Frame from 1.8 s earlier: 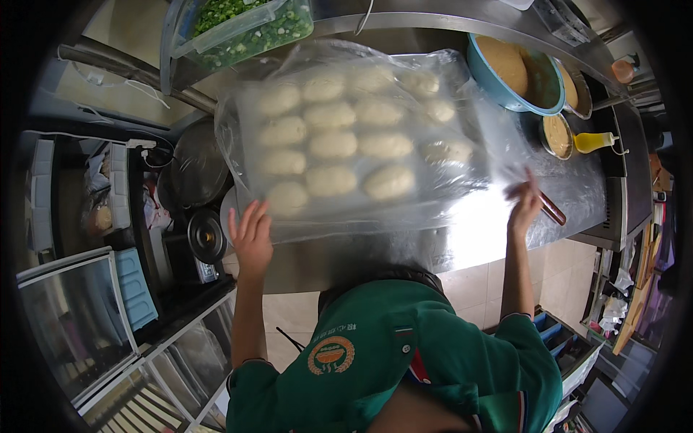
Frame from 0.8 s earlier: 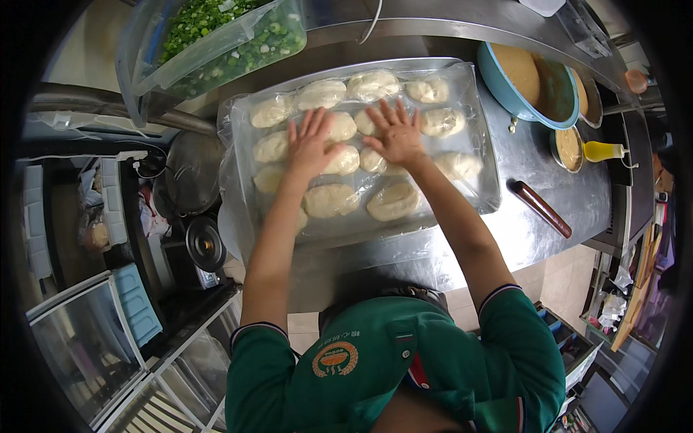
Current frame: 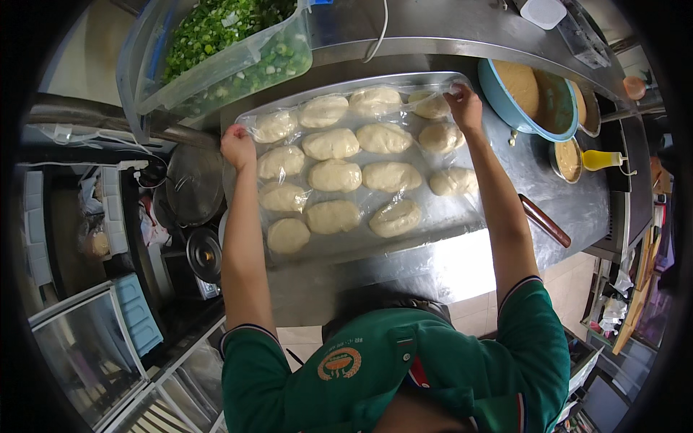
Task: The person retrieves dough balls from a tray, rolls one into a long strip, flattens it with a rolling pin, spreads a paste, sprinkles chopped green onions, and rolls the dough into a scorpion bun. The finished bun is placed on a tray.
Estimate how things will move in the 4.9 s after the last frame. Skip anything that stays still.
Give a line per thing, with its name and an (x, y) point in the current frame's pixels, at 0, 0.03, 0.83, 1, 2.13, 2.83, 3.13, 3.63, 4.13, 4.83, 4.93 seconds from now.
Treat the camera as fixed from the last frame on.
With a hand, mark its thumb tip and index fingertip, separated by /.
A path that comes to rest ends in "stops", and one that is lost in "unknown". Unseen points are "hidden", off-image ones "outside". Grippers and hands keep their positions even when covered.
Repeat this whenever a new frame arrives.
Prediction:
metal tray of oval dough pieces: (360, 166) (360, 166) (360, 166) (360, 166) (360, 166) (374, 154) (406, 127) (436, 168) stops
clear plastic sheet: (360, 179) (359, 179) (357, 174) (357, 174) (348, 93) (406, 78) (406, 78) (406, 78) hidden hidden hidden
dark wooden rolling pin: (544, 220) (544, 220) (544, 220) (544, 220) (544, 220) (544, 220) (547, 205) (550, 179) (550, 179) hidden hidden
left hand: (239, 126)/(233, 119) (236, 126)/(232, 121) (254, 242)/(230, 227) (256, 273)/(251, 268) (239, 145)/(230, 121) (354, 243)/(370, 212) (358, 185)/(374, 161) (354, 163)/(364, 137) (387, 210)/(390, 182) (356, 343)/(364, 338) (359, 354)/(366, 349)
right hand: (448, 89)/(457, 80) (450, 87)/(455, 84) (493, 193)/(512, 179) (488, 237)/(494, 250) (468, 94)/(461, 78) (498, 244)/(508, 235) (523, 202)/(546, 194) (473, 275)/(501, 270) (360, 379)/(356, 380) (318, 398)/(317, 395) (306, 399)/(305, 395)

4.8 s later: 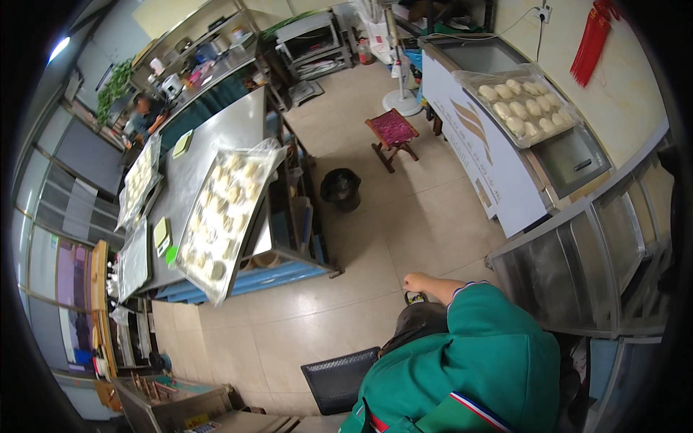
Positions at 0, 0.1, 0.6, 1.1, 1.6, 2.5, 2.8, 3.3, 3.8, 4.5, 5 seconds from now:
plastic-covered tray of dough lumps: (523, 105) (523, 105) (523, 105) (523, 105) (523, 105) (522, 95) (528, 103) (545, 119) hidden hidden (539, 75)
left hand: (363, 403)/(356, 401) (359, 390)/(353, 389) (335, 333)/(330, 333) (316, 315)/(312, 318) (315, 286)/(312, 291) (362, 185)/(356, 188) (364, 159)/(360, 162) (374, 166)/(368, 171) (391, 148)/(386, 156) (396, 130)/(389, 136) (394, 116)/(388, 119)
right hand: (404, 289)/(406, 286) (421, 273)/(424, 272) (449, 267)/(452, 269) (426, 241)/(430, 241) (420, 239)/(425, 241) (478, 115)/(483, 110) (494, 131)/(494, 131) (523, 143)/(526, 143) (491, 88)/(490, 86) (489, 79)/(487, 78) (484, 65)/(482, 64)

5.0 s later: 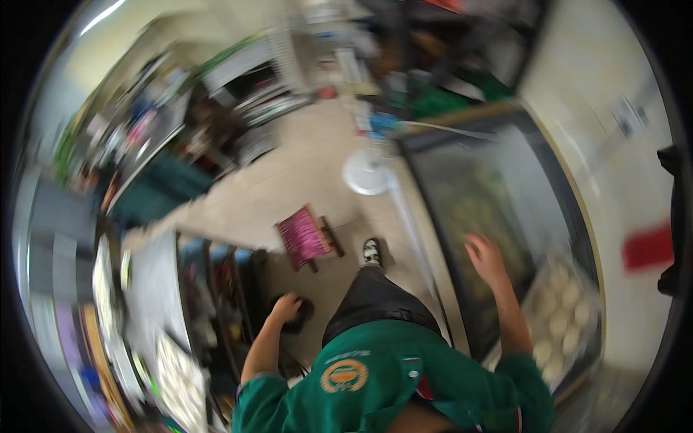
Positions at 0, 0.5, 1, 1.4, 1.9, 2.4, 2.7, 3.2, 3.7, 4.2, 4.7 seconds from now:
plastic-covered tray of round buns: (181, 390) (181, 390) (181, 390) (181, 390) (181, 390) (181, 390) (181, 390) (181, 390) (191, 378) (205, 358) (208, 331)
sliding glass freezer lid: (487, 216) (490, 198) (488, 190) (492, 215) (514, 262) (516, 259) (511, 257) hidden hidden hidden hidden
left hand: (301, 303)/(295, 302) (320, 283)/(313, 284) (178, 287)/(162, 296) (149, 317)/(138, 331) (153, 306)/(142, 322) (153, 311)/(143, 327) (153, 324)/(143, 338) (146, 338)/(136, 344) (193, 420)/(192, 427) (225, 412)/(223, 409) (209, 401)/(203, 391)
right hand: (468, 247)/(468, 239) (466, 148)/(467, 142) (465, 136)/(470, 139) (492, 177)/(499, 182) (499, 221)/(505, 223) (498, 228)/(509, 236) (496, 229)/(512, 231) (332, 275)/(333, 272) (228, 356)/(232, 360) (245, 312)/(247, 312) (254, 315)/(255, 312)

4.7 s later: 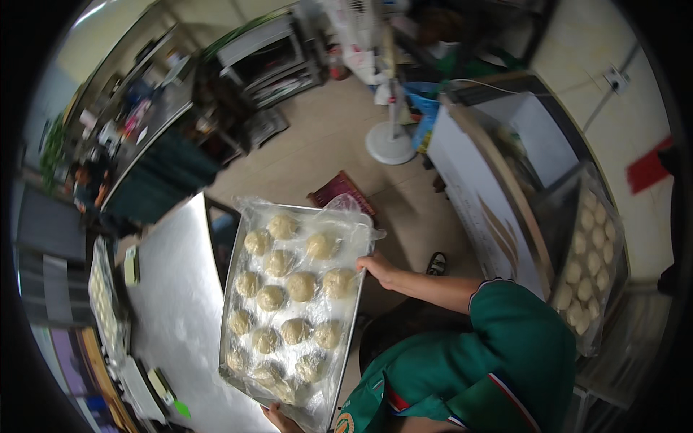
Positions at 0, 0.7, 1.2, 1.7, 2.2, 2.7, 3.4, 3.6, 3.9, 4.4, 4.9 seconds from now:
plastic-covered tray of round buns: (290, 303) (395, 313) (391, 288) (463, 296) (483, 320) (476, 307) (488, 284) (488, 284) (488, 284) (488, 284) hidden
sliding glass freezer lid: hidden hidden (513, 412) (513, 412) (513, 412) (513, 412) (503, 412) (500, 414) (499, 395) (501, 287) (506, 338)
left hand: (275, 402)/(261, 391) (243, 282)/(252, 263) (248, 302)/(257, 283) (320, 256)/(346, 218) (456, 249)/(468, 240) (470, 241)/(483, 222) (467, 427)/(483, 428) (469, 426)/(484, 424) (477, 407)/(488, 399) (498, 209)/(491, 195) (524, 325)/(530, 324)
right hand: (358, 268)/(356, 266) (504, 372)/(499, 353) (461, 334)/(455, 324) (435, 364)/(424, 353) (421, 380)/(413, 371) (403, 331)/(399, 323) (427, 329)/(428, 321) (422, 351)/(429, 347) (385, 386)/(400, 386) (309, 363)/(312, 360) (258, 366)/(256, 361)

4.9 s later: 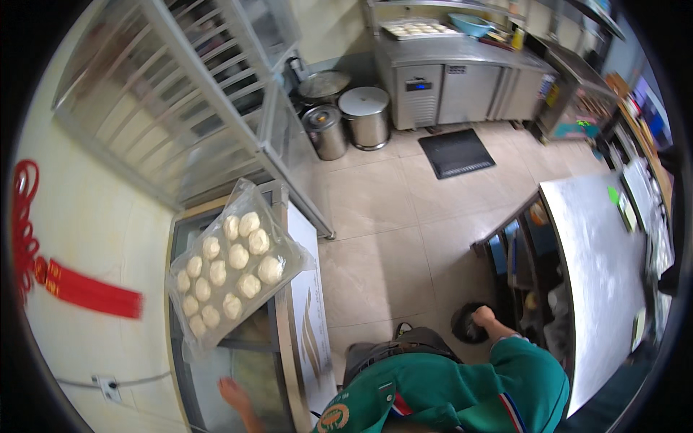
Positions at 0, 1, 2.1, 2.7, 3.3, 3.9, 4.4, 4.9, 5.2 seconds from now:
metal-framed glass cabinet door: (295, 157) (285, 155) (334, 100) (321, 115) (298, 143) stops
clear plastic sheet: hidden hidden (298, 195) (409, 112) (437, 59) (435, 30) (420, 83) (425, 73) (425, 75)
yellow oil squeeze bottle: (518, 38) (518, 38) (518, 38) (518, 38) (518, 38) (518, 38) (518, 38) (504, 46) (471, 41)
left hand: (233, 381)/(230, 380) (278, 181)/(268, 186) (308, 199)/(303, 202) (420, 105)/(415, 97) (426, 70)/(422, 57) (380, 24)/(382, 21) (401, 83)/(395, 83) (438, 70)/(431, 59) (413, 68)/(403, 61)
right hand: (470, 314)/(473, 316) (476, 238)/(477, 236) (377, 70)/(378, 68) (385, 81)/(379, 75) (454, 43)/(454, 37) (463, 29)/(461, 25) (480, 70)/(479, 69) (502, 44)/(506, 45) (476, 49)/(473, 43)

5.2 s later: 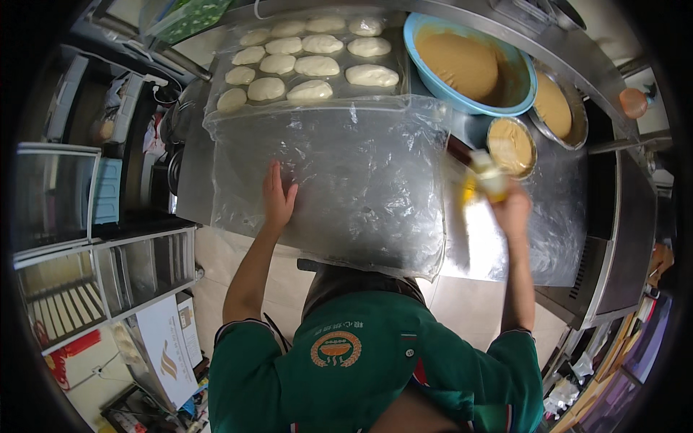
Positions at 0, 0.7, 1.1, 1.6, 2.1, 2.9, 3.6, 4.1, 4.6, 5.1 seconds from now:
clear plastic sheet: (330, 184) (330, 184) (329, 183) (329, 188) (319, 185) (321, 178) (341, 163) (337, 171) (359, 161) (359, 161)
yellow oil squeeze bottle: (487, 181) (409, 221) (534, 205) (562, 216) stops
left hand: (294, 184)/(276, 162) (309, 172)/(286, 147) (368, 204)/(367, 171) (368, 210)/(368, 182) (278, 191)/(270, 166) (319, 229)/(326, 200) (314, 193)/(318, 164) (272, 233)/(269, 202) (248, 221)/(238, 193) (343, 187)/(336, 160)
right hand: (487, 193)/(499, 173) (400, 229)/(410, 208) (530, 202)/(542, 195) (481, 205)/(510, 204) (322, 192)/(323, 164) (397, 158)/(421, 143) (333, 167)/(353, 140) (357, 214)/(381, 195) (430, 212)/(459, 205) (435, 216)/(446, 215)

